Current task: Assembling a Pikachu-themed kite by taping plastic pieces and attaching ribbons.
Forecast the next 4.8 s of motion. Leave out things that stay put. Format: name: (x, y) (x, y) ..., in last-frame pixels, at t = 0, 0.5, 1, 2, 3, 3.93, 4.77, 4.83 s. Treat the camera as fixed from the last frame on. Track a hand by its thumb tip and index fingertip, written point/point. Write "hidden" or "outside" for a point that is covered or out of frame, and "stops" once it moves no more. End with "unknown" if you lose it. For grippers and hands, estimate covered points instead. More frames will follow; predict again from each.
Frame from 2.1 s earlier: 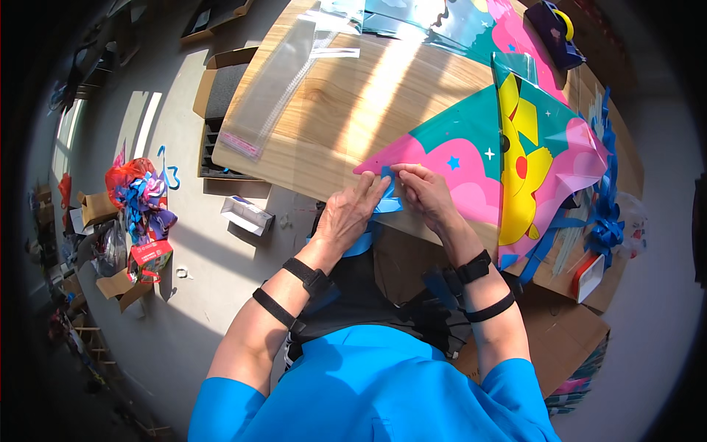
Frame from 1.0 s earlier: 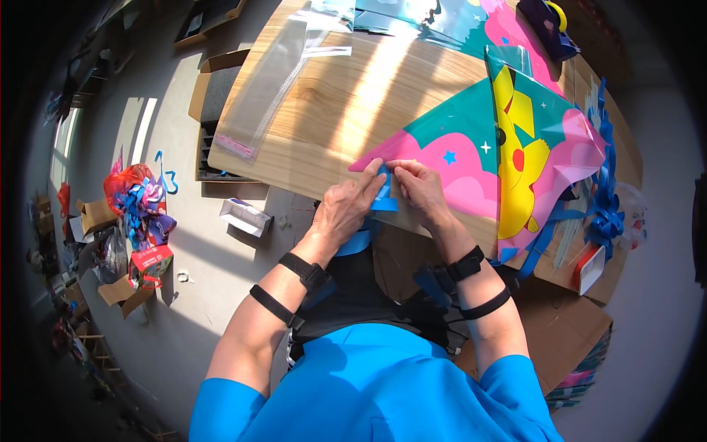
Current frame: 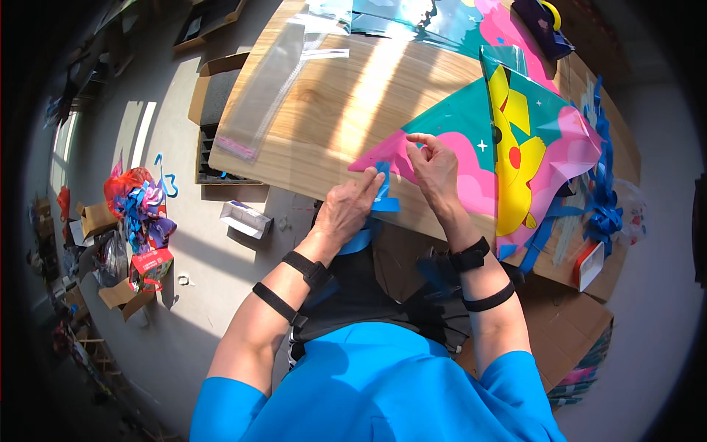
Pikachu kite: (500, 157) (500, 157) (500, 157) (500, 157) (518, 154) (538, 168) (599, 271) (598, 267)
blue ribbon: (383, 201) (382, 200) (383, 201) (373, 198) (381, 235) (381, 235) (431, 384) (424, 380)
left hand: (361, 197)/(379, 175) (361, 196)/(381, 174) (360, 195)/(381, 173) (362, 191)/(380, 170) (573, 130)/(530, 71) (326, 198)/(324, 169) (491, 176)/(548, 169) (489, 176)/(547, 166)
right hand: (407, 148)/(407, 144) (383, 160)/(407, 156) (385, 149)/(413, 151) (431, 196)/(444, 189) (624, 248)/(624, 251) (586, 229)/(594, 229) unknown

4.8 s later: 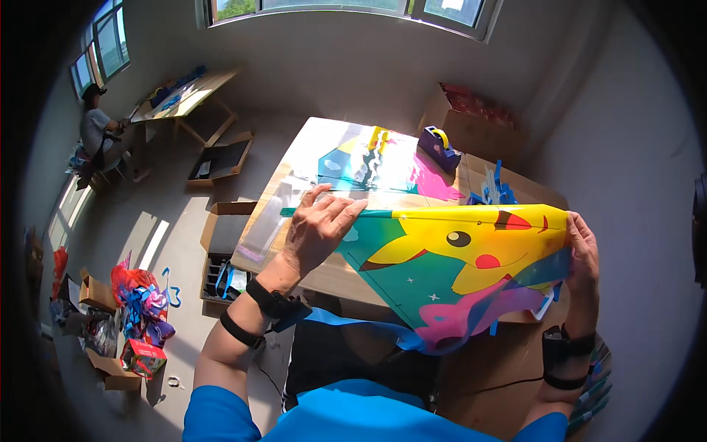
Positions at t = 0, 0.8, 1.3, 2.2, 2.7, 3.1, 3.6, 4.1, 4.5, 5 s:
Pikachu kite: (470, 252) (343, 208) outside (376, 267) (395, 166) (378, 238) (377, 256) stops
blue ribbon: (365, 325) (351, 320) (373, 185) (331, 212) (408, 209) (411, 152) (410, 163) stops
left hand: (353, 211)/(364, 199) (191, 148)/(196, 146) (143, 24)/(141, 20) (311, 284)/(316, 281) (308, 140)/(312, 133) (309, 265)/(310, 263) (315, 286)/(321, 269) (336, 308)/(333, 282) (306, 299)/(288, 271) (299, 300)/(284, 268)
right hand: (570, 217)/(559, 217) (533, 220)/(536, 216) (564, 188)/(575, 177) (410, 285)/(411, 281) (512, 173)/(522, 163) (528, 257)/(528, 250) (509, 281)/(518, 287) (362, 309)/(366, 280) (362, 310)/(369, 280) (421, 301)/(436, 284)

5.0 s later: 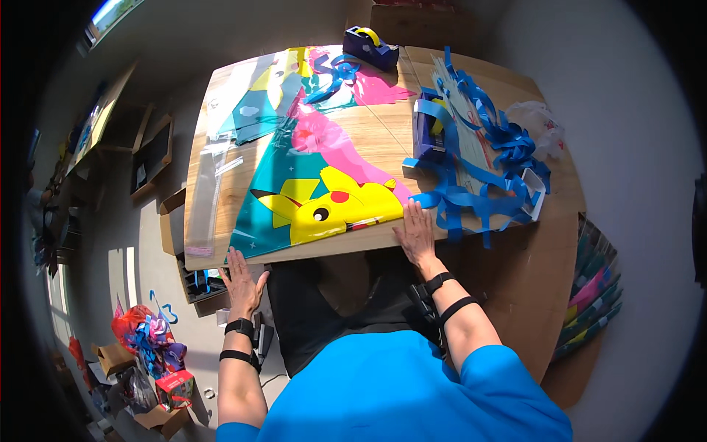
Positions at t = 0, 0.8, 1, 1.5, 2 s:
left hand: (265, 276)/(235, 250) (343, 268)/(352, 240) (344, 267)/(355, 242) (340, 248)/(352, 231) (335, 239)/(349, 222)
right hand: (393, 228)/(404, 205) (392, 238)/(389, 244) (415, 238)/(418, 243) (464, 197)/(466, 178) (420, 209)/(400, 211)

